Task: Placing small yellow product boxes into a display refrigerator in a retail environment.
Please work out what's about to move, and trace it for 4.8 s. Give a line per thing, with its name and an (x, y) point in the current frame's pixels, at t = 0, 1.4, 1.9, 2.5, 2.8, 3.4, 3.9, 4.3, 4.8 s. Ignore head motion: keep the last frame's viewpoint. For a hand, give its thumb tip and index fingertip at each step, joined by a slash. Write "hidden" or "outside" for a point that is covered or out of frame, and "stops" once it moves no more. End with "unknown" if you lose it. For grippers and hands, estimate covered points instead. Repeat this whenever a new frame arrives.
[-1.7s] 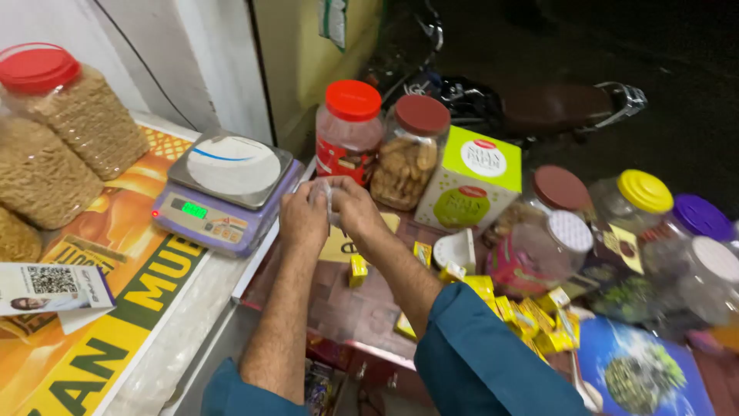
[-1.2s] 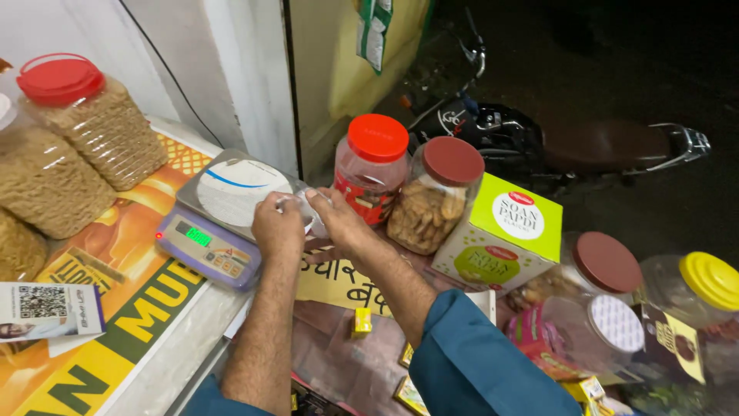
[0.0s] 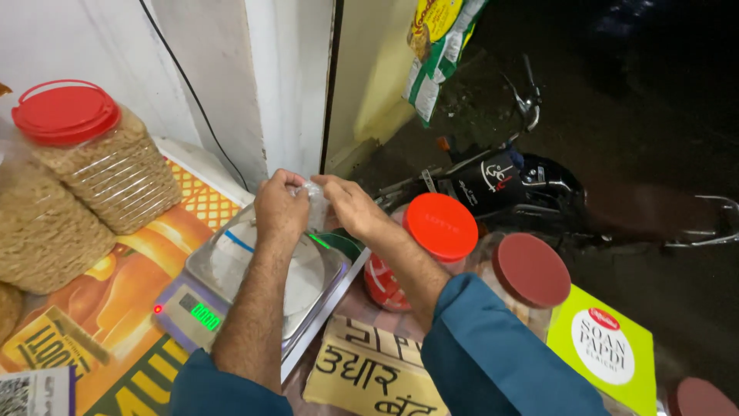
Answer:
crumpled clear plastic wrapper: (312, 201) (325, 190) hidden hidden hidden hidden hidden hidden hidden
left hand: (304, 190)/(298, 183) (320, 204)/(317, 179) (313, 210)/(306, 180) (310, 222)/(304, 198) (321, 238)/(314, 211) (368, 290)/(366, 259) (404, 358)/(398, 320) outside/(449, 407) outside
right hand: (328, 187)/(313, 181) (331, 210)/(334, 186) (324, 216)/(336, 189) (330, 231)/(337, 193) (344, 251)/(353, 207) (397, 323)/(406, 271) (442, 405)/(461, 360) outside outside

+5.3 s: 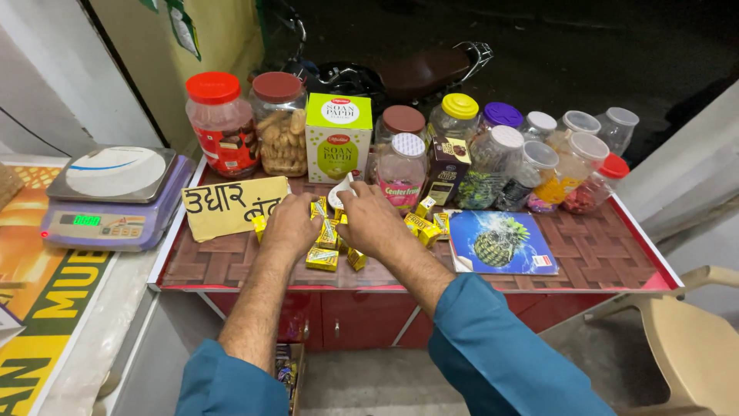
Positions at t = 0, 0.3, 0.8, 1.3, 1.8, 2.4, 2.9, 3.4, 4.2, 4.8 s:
left hand: (320, 217)/(311, 197) (319, 223)/(309, 199) (323, 231)/(316, 206) (330, 226)/(319, 203) (337, 227)/(328, 206) (327, 232)/(324, 211) (319, 231)/(313, 213) (322, 238)/(314, 216) (319, 244)/(318, 221) (321, 244)/(320, 217)
right hand: (342, 230)/(342, 192) (343, 236)/(343, 198) (341, 246)/(342, 212) (349, 241)/(345, 209) (348, 238)/(341, 206) (335, 240)/(327, 209) (326, 237)/(325, 211) (330, 240)/(324, 216) (331, 240)/(327, 222) (331, 237)/(328, 226)

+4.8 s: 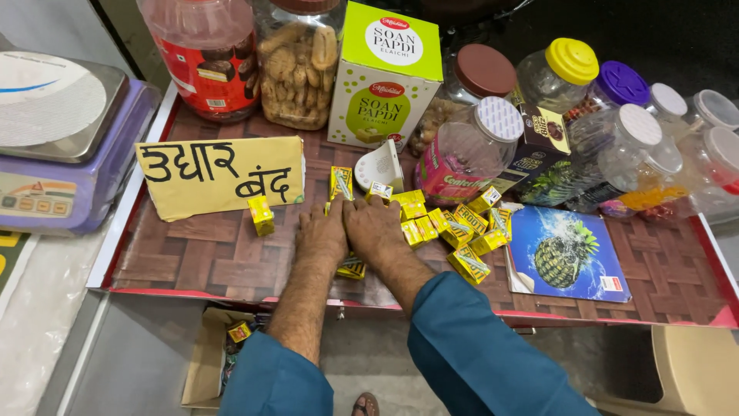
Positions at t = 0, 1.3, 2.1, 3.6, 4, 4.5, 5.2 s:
bunch of small yellow Frooti cartons: (342, 215) (334, 187) (360, 168) (349, 181) (353, 182) (363, 184) (368, 211)
left hand: (338, 231)/(338, 193) (334, 220)/(313, 170) (347, 165)/(344, 155) (322, 163)/(334, 154) (324, 162)/(337, 155) (350, 163)/(337, 160) (353, 194)/(354, 184)
right hand: (354, 227)/(351, 210) (341, 221)/(349, 154) (367, 182)/(389, 134) (348, 199)/(367, 160) (348, 200)/(371, 165) (370, 200)/(383, 179) (374, 230)/(390, 190)

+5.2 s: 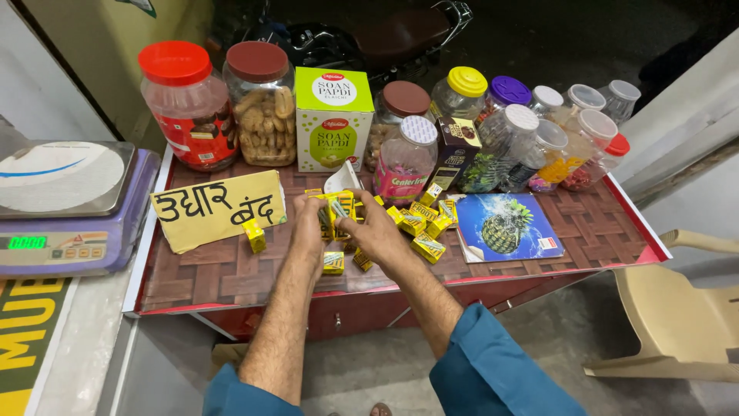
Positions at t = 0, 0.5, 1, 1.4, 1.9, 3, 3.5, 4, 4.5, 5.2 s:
bunch of small yellow Frooti cartons: (335, 215) (327, 216) (331, 219) (332, 223) (345, 223) (339, 220) (346, 210) (379, 219) (417, 221) (399, 217)
left hand: (319, 201)/(320, 196) (337, 203)/(312, 198) (341, 207)/(320, 197) (311, 196)/(329, 195) (329, 212)/(336, 197) (354, 210)/(327, 206) (351, 190)/(332, 196) (359, 192)/(370, 200) (399, 203)/(401, 199) (378, 200)/(382, 193)
right hand: (338, 223)/(347, 193) (332, 229)/(336, 204) (324, 234)/(336, 203) (336, 234)/(331, 199) (351, 232)/(353, 206) (348, 235)/(349, 224) (351, 220)/(357, 211) (385, 219)/(379, 212) (432, 218)/(422, 213) (405, 215)/(399, 207)

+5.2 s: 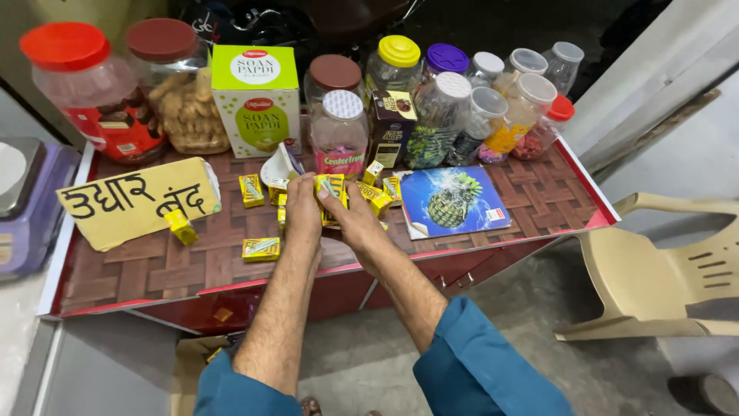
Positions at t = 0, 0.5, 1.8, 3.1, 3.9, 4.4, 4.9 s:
bunch of small yellow Frooti cartons: (328, 196) (316, 175) (308, 168) (405, 196) (482, 199) (497, 229) (540, 276)
left hand: (307, 180)/(315, 173) (290, 160)/(306, 164) (289, 147)/(298, 146) (392, 180)/(392, 175) (475, 180)/(467, 184) (501, 205)/(488, 202) (561, 268)/(537, 247)
right hand: (323, 193)/(326, 186) (307, 179)/(339, 168) (297, 165)/(304, 161) (413, 191)/(417, 184) (484, 214)/(497, 195) (493, 241)/(518, 225) (534, 290)/(555, 274)

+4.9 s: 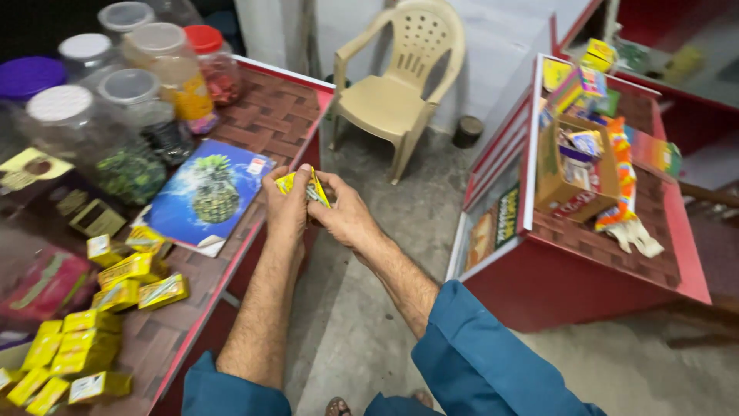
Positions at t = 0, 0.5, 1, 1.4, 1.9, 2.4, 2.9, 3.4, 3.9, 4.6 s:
bunch of small yellow Frooti cartons: (305, 187) (434, 182) (545, 212) (611, 235) (671, 280) outside outside outside outside outside
left hand: (308, 169)/(288, 167) (440, 162)/(417, 162) (557, 194)/(529, 190) (630, 219)/(603, 213) (693, 269)/(671, 263) outside outside outside outside outside
right hand: (308, 203)/(312, 176) (442, 198)/(439, 175) (553, 222)/(547, 204) (610, 244)/(626, 223) (667, 284)/(687, 270) outside outside outside outside outside

